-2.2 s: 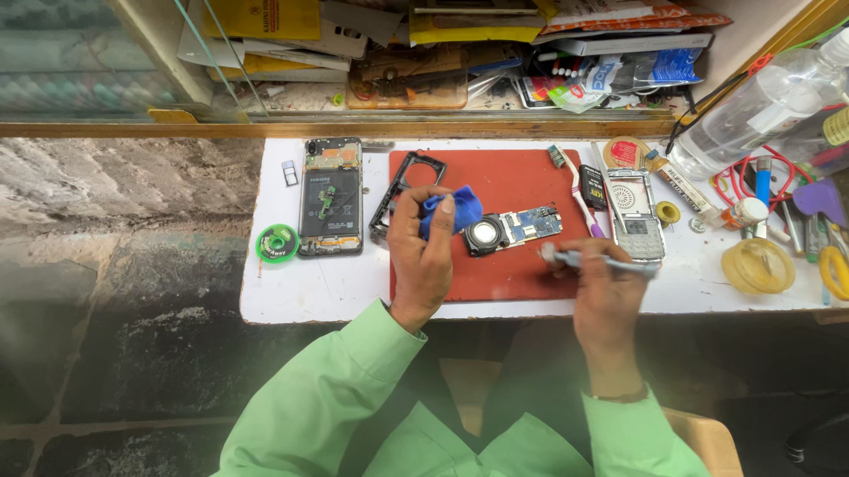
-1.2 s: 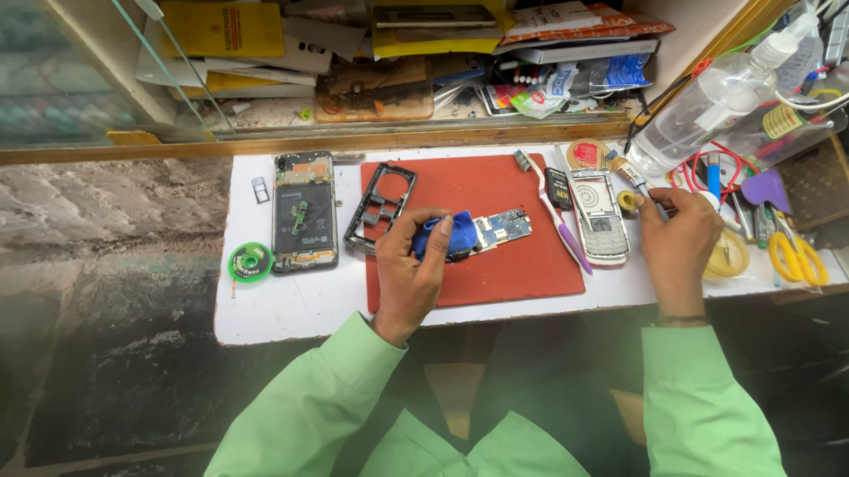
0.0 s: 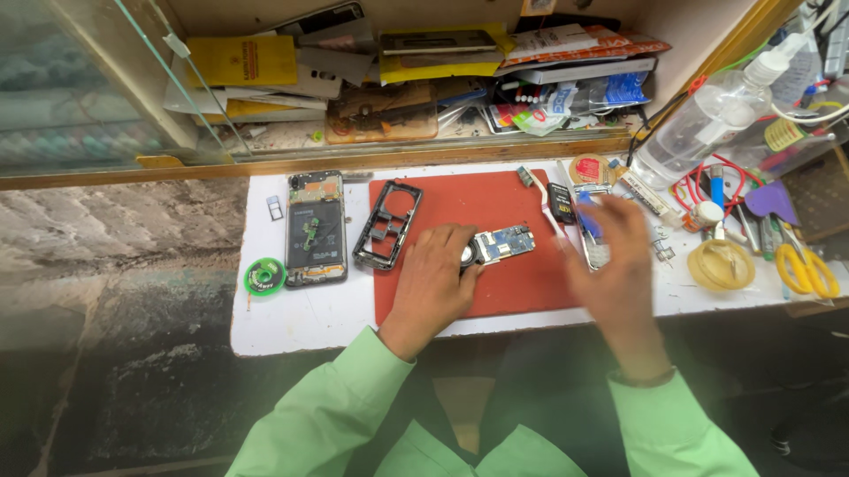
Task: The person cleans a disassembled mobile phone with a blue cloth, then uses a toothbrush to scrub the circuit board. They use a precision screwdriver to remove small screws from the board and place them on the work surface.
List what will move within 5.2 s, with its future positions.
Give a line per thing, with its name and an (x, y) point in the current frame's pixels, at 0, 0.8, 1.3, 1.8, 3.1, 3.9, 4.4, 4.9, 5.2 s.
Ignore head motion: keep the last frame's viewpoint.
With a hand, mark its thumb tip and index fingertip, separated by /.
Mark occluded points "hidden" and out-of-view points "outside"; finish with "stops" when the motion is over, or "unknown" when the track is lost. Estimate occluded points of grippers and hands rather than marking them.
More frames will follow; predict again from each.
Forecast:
blue cloth: (590, 221) (586, 208) (586, 208) (586, 208) (586, 208) (586, 208) (602, 207) (552, 208) (527, 202)
phone circuit board with screen: (491, 246) (475, 222) (469, 205) (473, 203) (467, 212) (461, 204) (465, 206) (466, 205) (471, 210)
clear plastic screen film: hidden hidden hidden hidden (537, 240) (498, 240) stops
left hand: (479, 271)/(475, 230) (474, 197)/(493, 200) (445, 157)/(493, 178) (447, 161)/(494, 185) (435, 166)/(483, 181) (437, 167)/(473, 179) (441, 167)/(477, 181) (441, 162)/(482, 173) (503, 213)/(492, 195)
right hand: (559, 239)/(578, 202) (479, 231)/(466, 227) (502, 178)/(506, 167) (495, 176)/(504, 171) (560, 236)/(568, 230) (533, 233)/(540, 219) (596, 206)/(604, 202) (555, 219)/(558, 195) (526, 212)/(529, 199)

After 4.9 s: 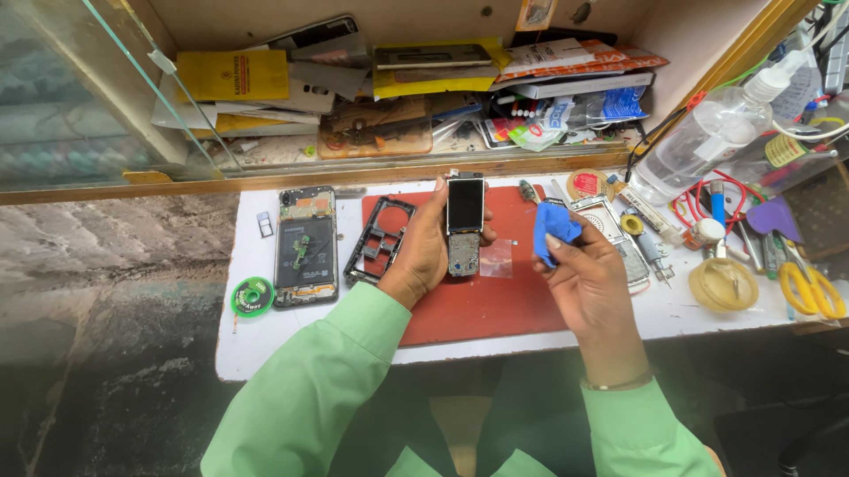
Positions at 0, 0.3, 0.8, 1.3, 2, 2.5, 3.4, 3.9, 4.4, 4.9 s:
blue cloth: (553, 229) (527, 223) (517, 232) (516, 222) (491, 228) (500, 253) (489, 244) (494, 234) (501, 239) (490, 247)
phone circuit board with screen: (464, 225) (469, 231) (466, 229) (462, 229) (461, 231) (475, 236) (479, 250) (478, 253) stops
left hand: (439, 181)/(481, 192) (502, 234)/(491, 215) (499, 230)/(487, 209) (490, 218)/(480, 206) (488, 220)/(480, 208) (452, 187)/(490, 199) (468, 197)/(500, 224) (474, 198)/(503, 241) (470, 199)/(500, 234) (476, 205)/(502, 240)
right hand: (556, 241)/(559, 215) (526, 233)/(529, 219) (526, 224)/(520, 223) (534, 234)/(530, 228) (497, 247)/(501, 230) (499, 239)/(500, 232) (488, 225)/(495, 200) (496, 213)/(490, 211) (508, 216)/(493, 207) (490, 228)/(497, 217)

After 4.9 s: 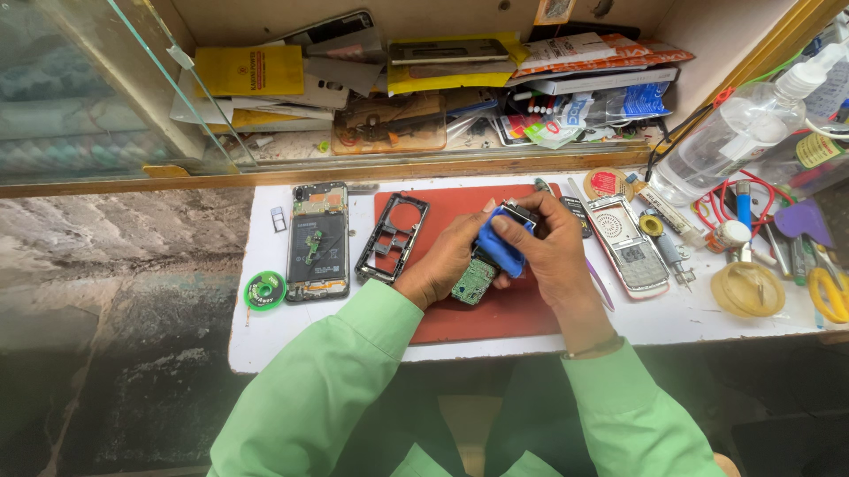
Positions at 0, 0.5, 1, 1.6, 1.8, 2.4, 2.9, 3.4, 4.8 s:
blue cloth: (501, 244) (513, 263) (510, 240) (513, 239) (503, 247) (523, 248) (498, 265) (507, 234) (510, 239)
right hand: (502, 224)/(509, 213) (504, 249)/(507, 203) (512, 221)/(506, 209) (522, 217)/(512, 209) (501, 230)/(510, 214) (526, 229)/(511, 206) (488, 251)/(506, 203) (521, 208)/(511, 208) (527, 217)/(511, 205)

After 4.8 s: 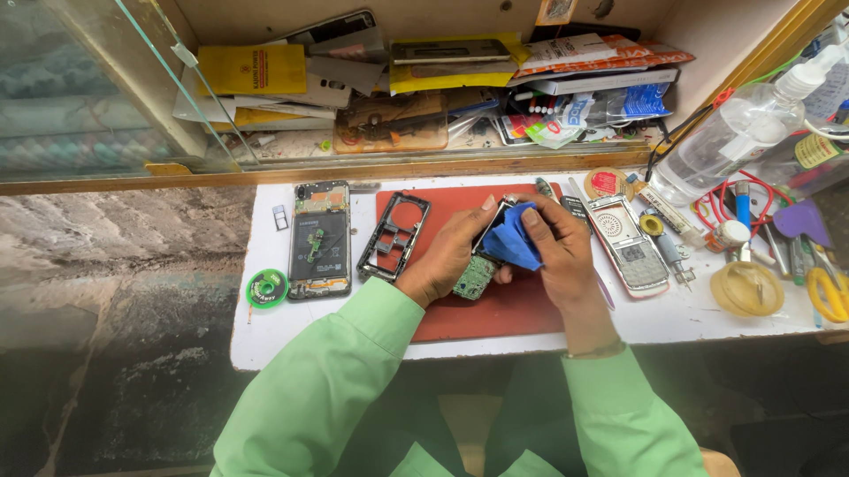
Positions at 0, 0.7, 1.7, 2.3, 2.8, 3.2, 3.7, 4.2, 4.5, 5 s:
blue cloth: (512, 237) (495, 249) (653, 212) (653, 212) (653, 212) (656, 206) (536, 226) (517, 232) (523, 232) (519, 219)
phone circuit board with screen: (488, 249) (491, 249) (467, 222) (468, 222) (469, 224) (468, 223) (478, 230) (479, 233) stops
left hand: (488, 198)/(515, 235) (486, 197)/(518, 233) (436, 174)/(489, 188) (434, 174)/(485, 189) (439, 177)/(486, 191) (441, 176)/(484, 192) (509, 228)/(496, 200) (510, 229)/(497, 204) (463, 182)/(501, 213) (469, 185)/(510, 206)
right hand: (528, 216)/(512, 204) (496, 230)/(511, 203) (502, 262)/(519, 230) (505, 261)/(520, 243) (637, 210)/(647, 204) (662, 213)/(673, 212) (565, 229)/(551, 226) (525, 233)/(524, 226) (531, 229)/(530, 214) (508, 208)/(518, 203)

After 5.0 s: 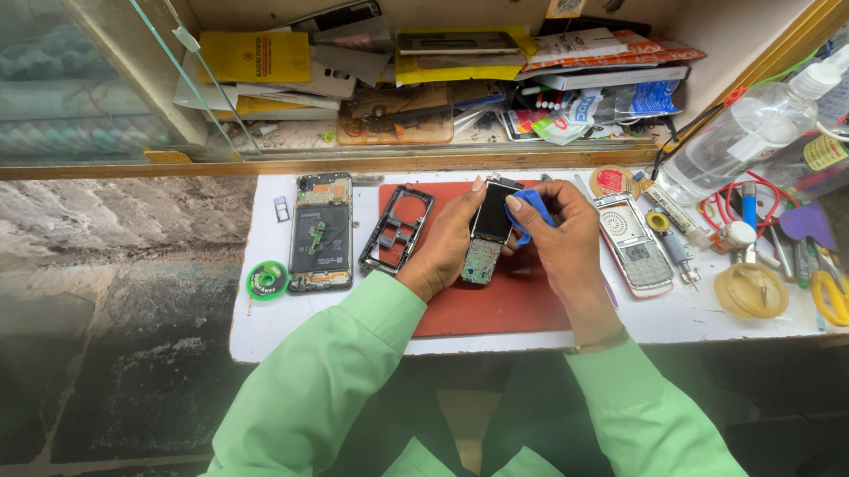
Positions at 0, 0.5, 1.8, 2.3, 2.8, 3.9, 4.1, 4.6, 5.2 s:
blue cloth: (529, 212) (522, 226) (533, 211) (521, 227) (503, 228) (513, 233) (512, 229) (519, 226) (511, 224)
right hand: (515, 202)/(525, 197) (505, 226)/(516, 194) (515, 203)/(523, 200) (504, 232)/(524, 206) (480, 234)/(517, 197) (488, 236)/(511, 197) (487, 231)/(510, 196) (497, 231)/(512, 204) (486, 226)/(510, 201)

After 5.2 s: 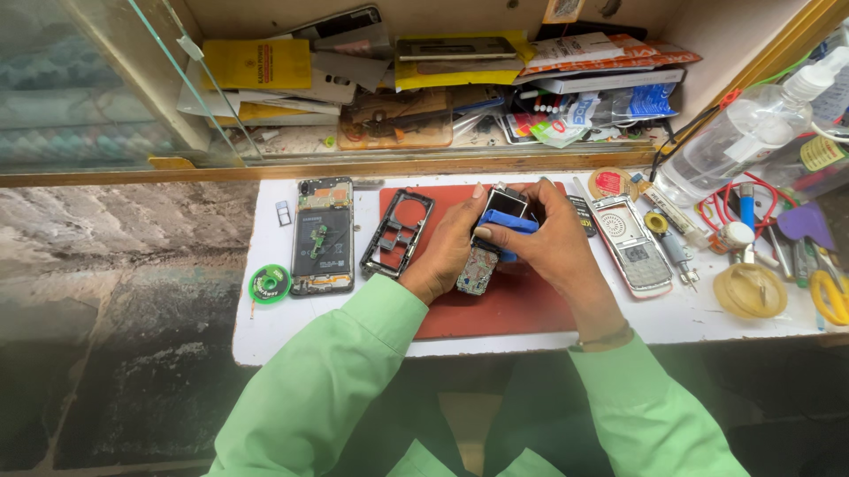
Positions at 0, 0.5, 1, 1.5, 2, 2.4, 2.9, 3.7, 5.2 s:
blue cloth: (508, 227) (511, 234) (671, 191) (660, 201) stops
phone circuit board with screen: (490, 241) (484, 231) (468, 214) (467, 215) (472, 218) (485, 230) (486, 239) stops
clear plastic screen film: hidden hidden (508, 252) (509, 252) (516, 258) (541, 230) (506, 230) (500, 226) (500, 224)
left hand: (474, 187)/(514, 198) (463, 178)/(502, 187) (440, 170)/(480, 160) (438, 167)/(484, 180) (447, 173)/(481, 181) (470, 184)/(499, 190) (478, 186)/(514, 216) (478, 188)/(515, 214) (485, 225)/(518, 199)
right hand: (483, 229)/(507, 204) (493, 234)/(509, 203) (582, 233)/(600, 210) (504, 264)/(521, 229) (526, 247)/(533, 219) (557, 208)/(544, 193) (525, 212)/(514, 199) stops

